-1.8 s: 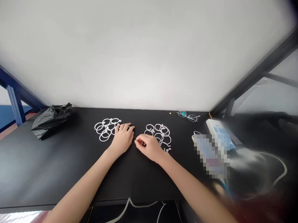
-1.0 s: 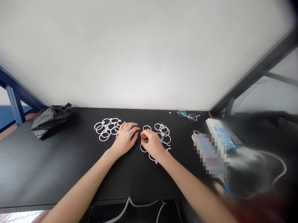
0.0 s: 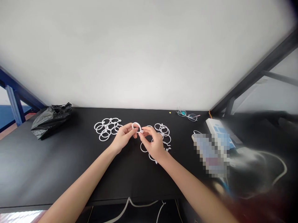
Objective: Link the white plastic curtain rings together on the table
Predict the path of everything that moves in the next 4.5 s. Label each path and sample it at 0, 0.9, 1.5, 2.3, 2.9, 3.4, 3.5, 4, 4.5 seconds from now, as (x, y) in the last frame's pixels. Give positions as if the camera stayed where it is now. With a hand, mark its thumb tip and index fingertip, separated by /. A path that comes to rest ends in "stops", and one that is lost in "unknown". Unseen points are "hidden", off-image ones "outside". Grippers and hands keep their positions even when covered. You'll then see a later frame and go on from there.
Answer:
white plastic curtain ring: (136, 128) (134, 137) (137, 137) (137, 136) (129, 133) (131, 133) (131, 133) hidden hidden
white plastic curtain ring: (144, 147) (144, 147) (144, 147) (144, 147) hidden hidden hidden (141, 133) (139, 127)
left hand: (138, 128)/(140, 129) (135, 134)/(136, 137) (135, 131)/(138, 140) (136, 130)/(136, 139) (135, 129)/(129, 130) (133, 128)/(130, 128) (134, 128)/(132, 129) (141, 132)/(142, 132) (137, 129)/(136, 125)
right hand: (141, 134)/(141, 130) (139, 136)/(141, 140) (142, 135)/(146, 144) (142, 134)/(147, 143) (134, 146)/(137, 146) (139, 144)/(136, 145) (139, 143)/(135, 145) (145, 130)/(144, 131) (142, 134)/(143, 125)

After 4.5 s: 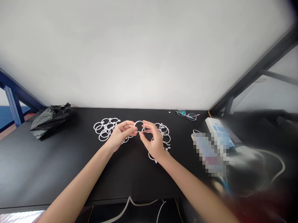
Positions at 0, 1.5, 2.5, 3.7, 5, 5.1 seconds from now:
white plastic curtain ring: (139, 126) (132, 132) (136, 136) (137, 136) (136, 140) (136, 140)
left hand: (136, 128)/(135, 125) (137, 128)/(139, 131) (141, 132)/(141, 135) (137, 140)/(143, 138) (139, 131)/(140, 139) (137, 129)/(138, 140)
right hand: (141, 133)/(142, 125) (139, 137)/(135, 135) (134, 142)/(134, 140) (135, 141)/(138, 141) (138, 137)/(145, 144) (138, 137)/(146, 145)

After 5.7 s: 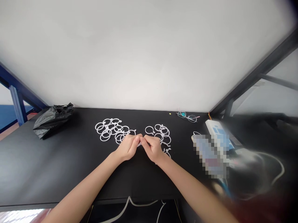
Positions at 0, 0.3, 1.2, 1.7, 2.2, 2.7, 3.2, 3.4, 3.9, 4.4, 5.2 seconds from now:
white plastic curtain ring: (139, 142) (140, 142) (132, 135) (130, 139) (130, 139) hidden hidden hidden hidden hidden hidden
white plastic curtain ring: (153, 157) (153, 157) (153, 157) (151, 151) (151, 146) (147, 141) (139, 121) (143, 122) (143, 130) (142, 135) (138, 134)
left hand: (140, 136)/(136, 146) (140, 135)/(135, 147) (137, 133)/(136, 135) (144, 155)/(145, 157) (152, 151)/(147, 152) (149, 145)/(146, 148) (140, 124)/(141, 127) (143, 123)/(143, 127) (143, 130)/(144, 132) (141, 132)/(147, 132) (143, 133)/(141, 137)
right hand: (141, 138)/(148, 148) (142, 136)/(148, 145) (156, 125)/(154, 132) (155, 126)/(152, 132) (164, 114)/(165, 121) (180, 105)/(184, 109) (147, 113)/(148, 117) (145, 115)/(150, 123) (148, 127)/(153, 135) (147, 135)/(151, 144) (147, 131)/(153, 140)

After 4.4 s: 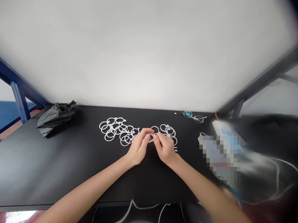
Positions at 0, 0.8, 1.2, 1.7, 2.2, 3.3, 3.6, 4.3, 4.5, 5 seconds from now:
white plastic curtain ring: (150, 138) (145, 136) (139, 134) (135, 133) (135, 133) hidden hidden hidden hidden hidden
white plastic curtain ring: (172, 160) (172, 160) (172, 160) (172, 160) (169, 161) (145, 134) (144, 134) (142, 134) (140, 134) hidden
white plastic curtain ring: (155, 129) (155, 129) (155, 129) (155, 129) (155, 129) (155, 129) (155, 129) (155, 129) (155, 131) (152, 136)
left hand: (149, 134)/(154, 134) (150, 134)/(147, 138) (144, 132)/(142, 134) (161, 153)/(163, 151) (163, 164)/(168, 167) (148, 132)/(150, 131) (146, 130)/(147, 132) (146, 135)/(144, 131) (143, 132)/(144, 130) (149, 136)/(153, 132)
right hand: (155, 137)/(159, 146) (155, 133)/(161, 143) (168, 122)/(172, 133) (161, 125)/(163, 129) (162, 124)/(163, 128) (152, 133)/(149, 134) (151, 133)/(149, 132) (153, 134)/(152, 131) stops

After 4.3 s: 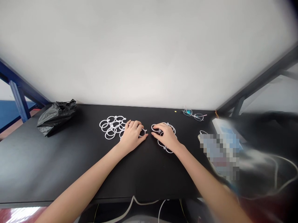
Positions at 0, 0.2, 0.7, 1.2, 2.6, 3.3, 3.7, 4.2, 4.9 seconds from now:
white plastic curtain ring: (155, 128) (155, 129) (152, 134) (145, 131) (141, 133) (141, 134) hidden hidden hidden
white plastic curtain ring: hidden hidden hidden hidden (159, 131) (158, 128) (155, 129) (153, 132) (152, 130)
white plastic curtain ring: hidden hidden hidden hidden hidden (166, 128) (162, 129) (157, 131) (157, 129)
left hand: (146, 133)/(144, 129) (143, 131)/(144, 128) (149, 134)/(153, 130) (145, 125)/(148, 128) (145, 133)/(145, 128) (148, 132)/(148, 130) (151, 137)/(154, 133) (152, 137)/(152, 138) (151, 135)/(151, 137)
right hand: (153, 132)/(152, 130) (153, 132)/(152, 133) (151, 131)/(152, 131) (150, 133)/(151, 130) (162, 128)/(157, 125) (161, 124)/(159, 125) (159, 126)/(157, 127) (157, 127)/(155, 129) (163, 126)/(158, 126)

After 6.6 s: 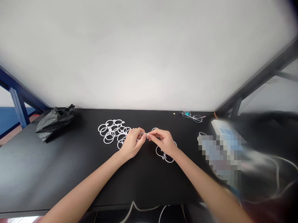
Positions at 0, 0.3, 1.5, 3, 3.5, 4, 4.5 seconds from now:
white plastic curtain ring: (156, 131) (156, 131) (157, 134) (148, 132) (146, 133) (146, 134) (144, 136)
left hand: (146, 133)/(145, 138) (146, 133)/(144, 139) (149, 141)/(148, 134) (147, 132)/(144, 139) (148, 134)/(146, 129) (149, 136)/(147, 132) (148, 135)/(147, 134)
right hand: (148, 137)/(146, 136) (148, 137)/(147, 137) (154, 135)/(150, 135) (150, 136)/(150, 131) (150, 135)/(151, 133) (150, 133)/(151, 137) (150, 134)/(149, 138)

